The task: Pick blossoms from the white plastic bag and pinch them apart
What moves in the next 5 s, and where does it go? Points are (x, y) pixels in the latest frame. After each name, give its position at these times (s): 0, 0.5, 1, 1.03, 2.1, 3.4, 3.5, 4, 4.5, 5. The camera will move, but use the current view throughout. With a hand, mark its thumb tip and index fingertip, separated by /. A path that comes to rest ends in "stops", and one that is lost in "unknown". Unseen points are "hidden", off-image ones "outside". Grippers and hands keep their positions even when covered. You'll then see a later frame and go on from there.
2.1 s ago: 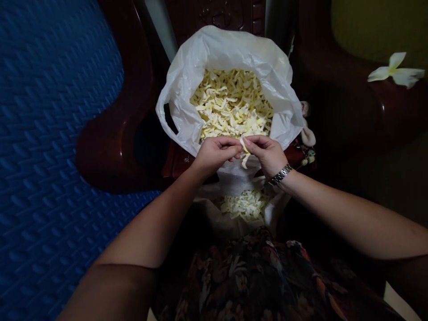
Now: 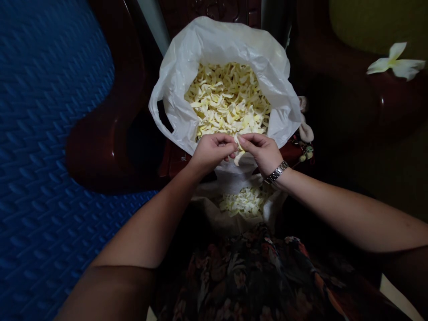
white-yellow blossom: (239, 149) (237, 147) (248, 135) (245, 135) hidden hidden hidden hidden hidden hidden
white-yellow blossom: hidden hidden hidden hidden (240, 147) (238, 148) (238, 148) (239, 148) (239, 147) (243, 137)
left hand: (236, 148)/(236, 148) (238, 145)/(235, 150) (218, 136)/(214, 139) (214, 135)/(211, 137) (236, 147)/(237, 148) (234, 146)/(234, 149) (234, 146)/(235, 149) (235, 146)/(233, 149) (235, 145)/(232, 148) (225, 139)/(222, 141)
right hand: (237, 139)/(237, 141) (235, 140)/(234, 142) (250, 125)/(250, 135) (247, 129)/(248, 138) (237, 141)/(239, 140) (234, 144)/(235, 140) (235, 144)/(235, 140) (237, 138)/(238, 141) (239, 137)/(242, 141) (243, 133)/(247, 138)

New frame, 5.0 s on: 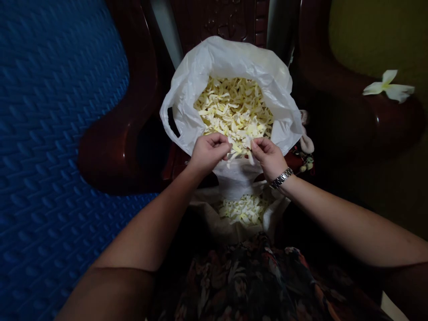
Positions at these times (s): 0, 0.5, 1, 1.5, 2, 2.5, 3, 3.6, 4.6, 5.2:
white-yellow blossom: (247, 145) (245, 165) hidden hidden hidden hidden hidden hidden hidden hidden
white-yellow blossom: hidden hidden (242, 157) (245, 155) (245, 155) (245, 155) (245, 156) (244, 155) (243, 156) (253, 141)
left hand: (231, 147)/(228, 148) (210, 132)/(207, 135) (240, 154)/(238, 157) (242, 156)/(242, 157) (241, 156)/(242, 158) (241, 156)/(242, 158) (242, 156)/(241, 158) (239, 155)/(241, 158) (239, 154)/(240, 157) (233, 151)/(232, 155)
right hand: (248, 142)/(251, 146) (239, 160)/(242, 159) (240, 149)/(241, 147) (242, 149)/(243, 148) (242, 149)/(243, 149) (242, 149)/(243, 148) (241, 149)/(243, 149) (241, 148)/(243, 149) (239, 151)/(240, 150) (255, 135)/(256, 143)

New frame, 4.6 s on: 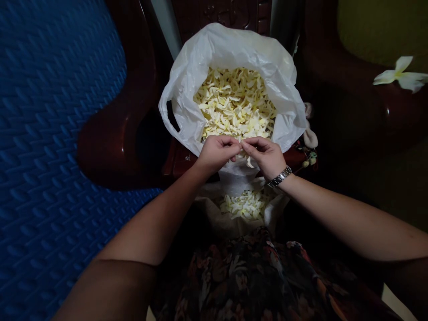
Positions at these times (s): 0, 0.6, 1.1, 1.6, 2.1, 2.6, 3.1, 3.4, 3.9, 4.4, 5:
white-yellow blossom: (245, 151) (255, 135) (243, 171) hidden hidden hidden hidden hidden hidden hidden hidden
white-yellow blossom: hidden hidden hidden (245, 151) (245, 150) (244, 150) (244, 150) (244, 150) (245, 151) (259, 135) hidden
left hand: (240, 148)/(241, 151) (234, 146)/(233, 149) (220, 136)/(217, 140) (242, 149)/(241, 152) (241, 149)/(241, 151) (241, 150)/(242, 151) (240, 150)/(240, 152) (239, 151)/(241, 153) (240, 148)/(241, 152) (229, 143)/(226, 145) (241, 148)/(239, 152)
right hand: (241, 145)/(242, 145) (257, 129)/(258, 137) (238, 159)/(240, 159) (242, 144)/(243, 143) (243, 144)/(243, 143) (242, 143)/(243, 144) (243, 144)/(243, 145) (243, 144)/(242, 145) (241, 144)/(241, 145) (264, 121)/(264, 134) (242, 144)/(241, 143)

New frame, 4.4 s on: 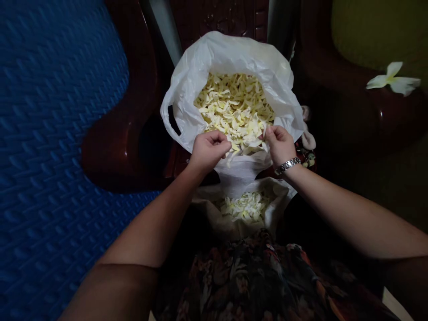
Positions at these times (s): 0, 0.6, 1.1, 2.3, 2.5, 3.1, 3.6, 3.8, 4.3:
left hand: (228, 146)/(226, 148) (241, 151)/(239, 154) (240, 153)/(242, 154) stops
right hand: (262, 125)/(263, 137) (241, 147)/(240, 146) stops

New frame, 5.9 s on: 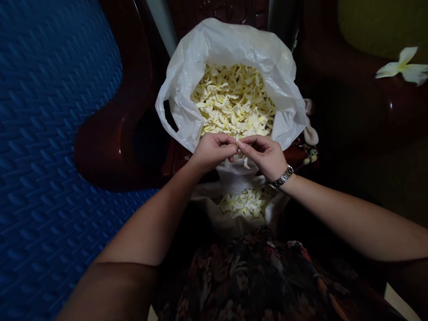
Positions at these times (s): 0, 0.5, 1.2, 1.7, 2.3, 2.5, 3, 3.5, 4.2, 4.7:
white-yellow blossom: (241, 149) (253, 135) hidden hidden hidden hidden hidden hidden hidden hidden
right hand: (238, 145)/(239, 145) (256, 126)/(257, 136) (239, 146)/(240, 144) stops

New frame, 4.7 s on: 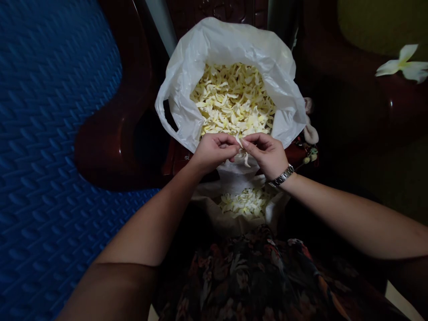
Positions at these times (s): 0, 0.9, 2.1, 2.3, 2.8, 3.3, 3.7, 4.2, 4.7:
white-yellow blossom: (241, 147) (242, 147) (240, 149) (241, 150) (241, 152) (257, 128) (276, 117) (246, 169) hidden
left hand: (239, 150)/(238, 150) (238, 151)/(239, 150) (236, 149)/(238, 149) (235, 150)/(238, 150) (237, 148)/(238, 150) (227, 144)/(228, 147) (214, 134)/(212, 139) (218, 139)/(216, 143) (238, 149)/(237, 152)
right hand: (240, 142)/(242, 143) (240, 142)/(243, 143) (241, 144)/(239, 144) (243, 144)/(239, 146) (242, 146)/(236, 146) (262, 126)/(259, 128) (281, 114)/(281, 118) (248, 148)/(248, 145) (240, 145)/(240, 145)

